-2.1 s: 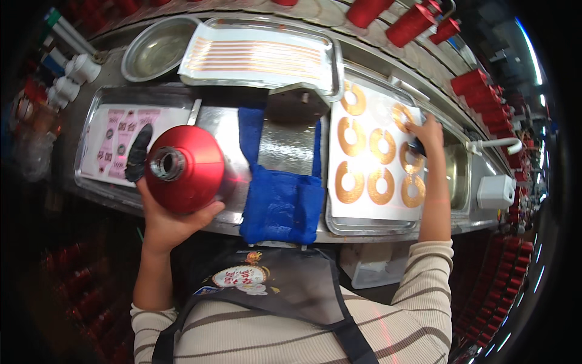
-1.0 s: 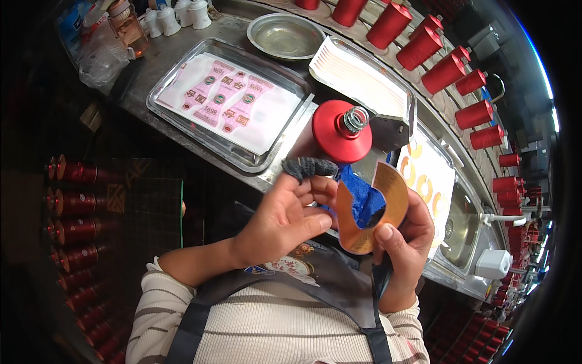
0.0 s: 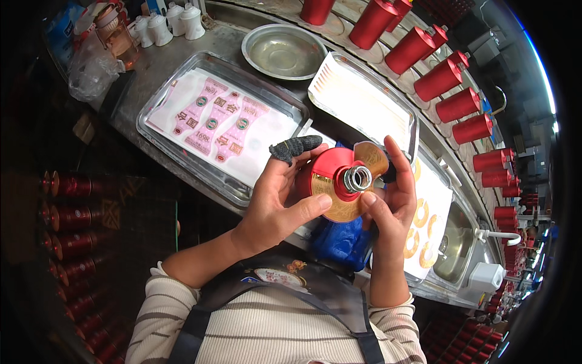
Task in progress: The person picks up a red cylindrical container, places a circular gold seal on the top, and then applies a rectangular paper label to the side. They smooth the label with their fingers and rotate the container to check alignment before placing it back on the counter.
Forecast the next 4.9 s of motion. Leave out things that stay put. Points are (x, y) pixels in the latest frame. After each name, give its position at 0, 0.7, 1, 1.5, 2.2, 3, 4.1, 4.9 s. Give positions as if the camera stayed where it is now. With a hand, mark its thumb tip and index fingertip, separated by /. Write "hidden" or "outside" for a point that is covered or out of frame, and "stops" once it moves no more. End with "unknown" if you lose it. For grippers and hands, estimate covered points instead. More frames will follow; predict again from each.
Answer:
gold C-shaped seal: (346, 189) (344, 190) (341, 190) (340, 190) (342, 191) (341, 189) (343, 190) (345, 175)
right hand: (364, 193)/(386, 143) (367, 180)/(384, 135) (353, 196)/(382, 142) (353, 198)/(380, 142) (352, 198)/(379, 141) (353, 195)/(378, 141) (347, 200)/(375, 140) (366, 178)/(376, 132)

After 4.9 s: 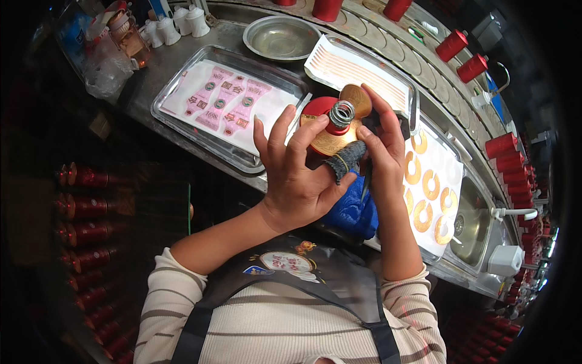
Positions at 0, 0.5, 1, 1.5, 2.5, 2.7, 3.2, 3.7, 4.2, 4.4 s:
gold C-shaped seal: (338, 130) (326, 132) (326, 138) (328, 136) (321, 138) stops
left hand: (344, 178)/(337, 163) (336, 162)/(315, 110) (327, 180)/(324, 110) (320, 176)/(329, 107) (318, 152)/(321, 103) (311, 142)/(318, 105) (322, 159)/(324, 109) stops
right hand: (358, 129)/(363, 88) (346, 129)/(350, 83) (346, 136)/(361, 90) (340, 141)/(360, 95) (325, 163)/(341, 120) (335, 149)/(340, 120) (340, 144)/(338, 121) (341, 134)/(339, 118) (337, 159)/(339, 126) (338, 156)/(336, 124)

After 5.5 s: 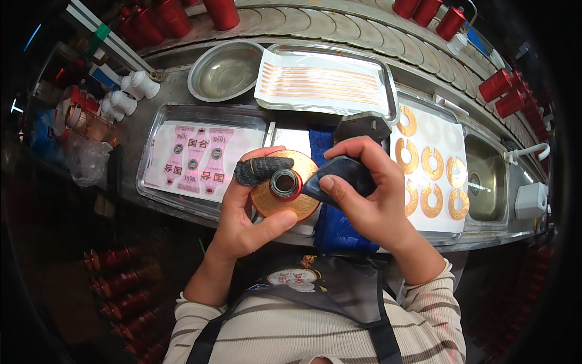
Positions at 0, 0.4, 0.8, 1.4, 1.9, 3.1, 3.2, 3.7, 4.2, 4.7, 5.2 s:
red cylindrical bottle: (285, 188) (284, 189) (288, 186) (297, 171) (301, 163) (311, 156) (309, 156) (309, 159) (321, 158) (323, 159) (308, 165)
gold C-shaped seal: (285, 187) (286, 187) (294, 181) (301, 164) (305, 155) (314, 147) (313, 149) (319, 150) (328, 150) (331, 151) (313, 158)
dark blue scraper: (338, 179) (337, 172) (345, 179) (316, 189) (326, 184) (309, 182) (305, 196) (339, 172) (339, 178) (336, 183) (334, 187)
left hand: (292, 219)/(280, 153) (291, 216)/(281, 154) (305, 220)/(289, 151) (322, 195)/(286, 144) (333, 184)/(282, 141) (334, 186)/(286, 133) (335, 184)/(279, 133) (322, 201)/(291, 124) (339, 194)/(293, 131) (340, 204)/(291, 130) (329, 195)/(286, 132)
right hand: (323, 182)/(332, 156) (328, 165)/(337, 143) (345, 183)/(337, 170) (323, 206)/(308, 202) (322, 196)/(307, 188) (318, 199)/(304, 195) (317, 202)/(302, 200) (327, 188)/(331, 174) (324, 191)/(330, 177) (323, 196)/(329, 181) (326, 200)/(326, 187)

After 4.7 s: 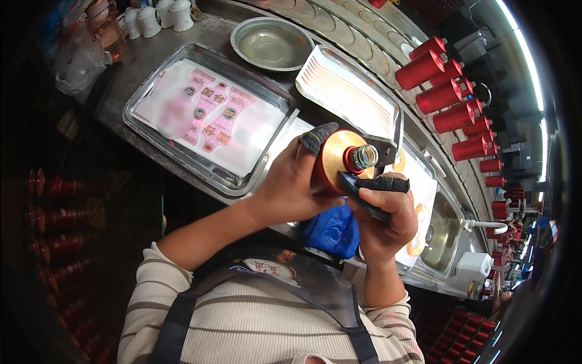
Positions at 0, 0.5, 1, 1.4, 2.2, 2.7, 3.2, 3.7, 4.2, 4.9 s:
red cylindrical bottle: (339, 166) (329, 167) (325, 167) (317, 165) (313, 169) (314, 167) (317, 167) (312, 156) (346, 210) (352, 205)
gold C-shaped seal: (348, 162) (335, 163) (330, 162) (320, 163) (319, 168) (319, 167) (325, 160) (317, 148) hidden hidden
dark blue scraper: (362, 195) (357, 197) (349, 201) (358, 205) (361, 137) (348, 120) (361, 192) (333, 205) (352, 255) (355, 250)
left hand: (335, 208)/(324, 129) (333, 198)/(325, 131) (336, 193)/(317, 142) (325, 198)/(309, 141) (316, 212)/(310, 132) (304, 209)/(310, 130) (324, 197)/(321, 141) (319, 189)/(301, 137) (370, 181)/(355, 163) (380, 202)/(353, 156)
right hand: (342, 200)/(361, 192) (341, 204)/(355, 196) (334, 221)/(335, 213) (341, 204)/(356, 193) (349, 129)/(358, 119) (333, 121)/(342, 110) (349, 198)/(357, 193) (333, 221)/(337, 213) (324, 258)/(364, 214) (328, 250)/(372, 213)

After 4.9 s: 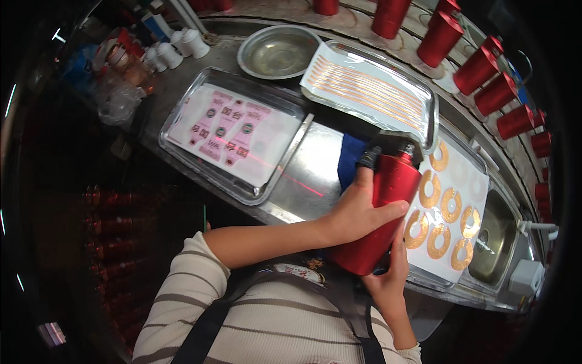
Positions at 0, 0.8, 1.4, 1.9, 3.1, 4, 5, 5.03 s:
pink label with gold lettering: (245, 132) (263, 141) (283, 123) (281, 103) (384, 219) stops
dark blue scraper: (383, 264) (397, 266) (394, 270) (389, 271) hidden hidden hidden hidden
left hand: (404, 206)/(376, 156) (266, 151)/(271, 113) (282, 134)/(285, 105) (279, 97)/(276, 90) (391, 179)/(390, 164) (358, 249)/(391, 196) (356, 253)/(377, 190) (357, 253)/(380, 192)
right hand: (355, 263)/(403, 220) (385, 272)/(401, 223) (382, 271)/(398, 222) (373, 273)/(398, 222) (365, 249)/(407, 206) (370, 240)/(402, 191) (367, 246)/(400, 198) (366, 247)/(398, 199)

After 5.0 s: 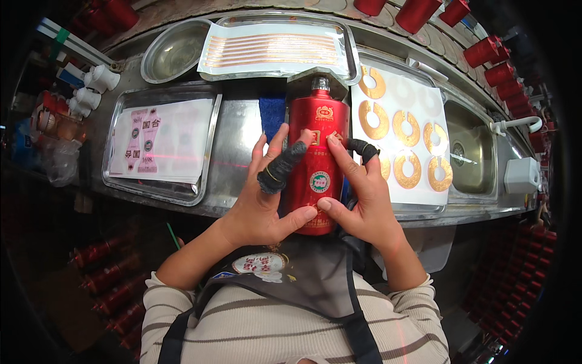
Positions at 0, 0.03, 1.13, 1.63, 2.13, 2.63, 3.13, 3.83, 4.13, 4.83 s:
dark blue scraper: hidden hidden hidden hidden (353, 199) (355, 208) (354, 203) (360, 207) (362, 213) (354, 210)
left hand: (313, 213)/(302, 138) (313, 213)/(306, 139) (314, 213)/(321, 142) (313, 211)/(290, 128) (313, 210)/(302, 133) (313, 210)/(298, 132) (318, 209)/(314, 139) (313, 213)/(308, 137) (310, 214)/(305, 137) (315, 229)/(290, 139)
right hand: (322, 201)/(335, 137) (321, 203)/(332, 140) (319, 197)/(332, 129) (321, 199)/(334, 128) (322, 197)/(331, 132) (325, 193)/(338, 124) (323, 184)/(335, 118) (329, 186)/(337, 119) (329, 204)/(346, 123) (346, 205)/(358, 181)

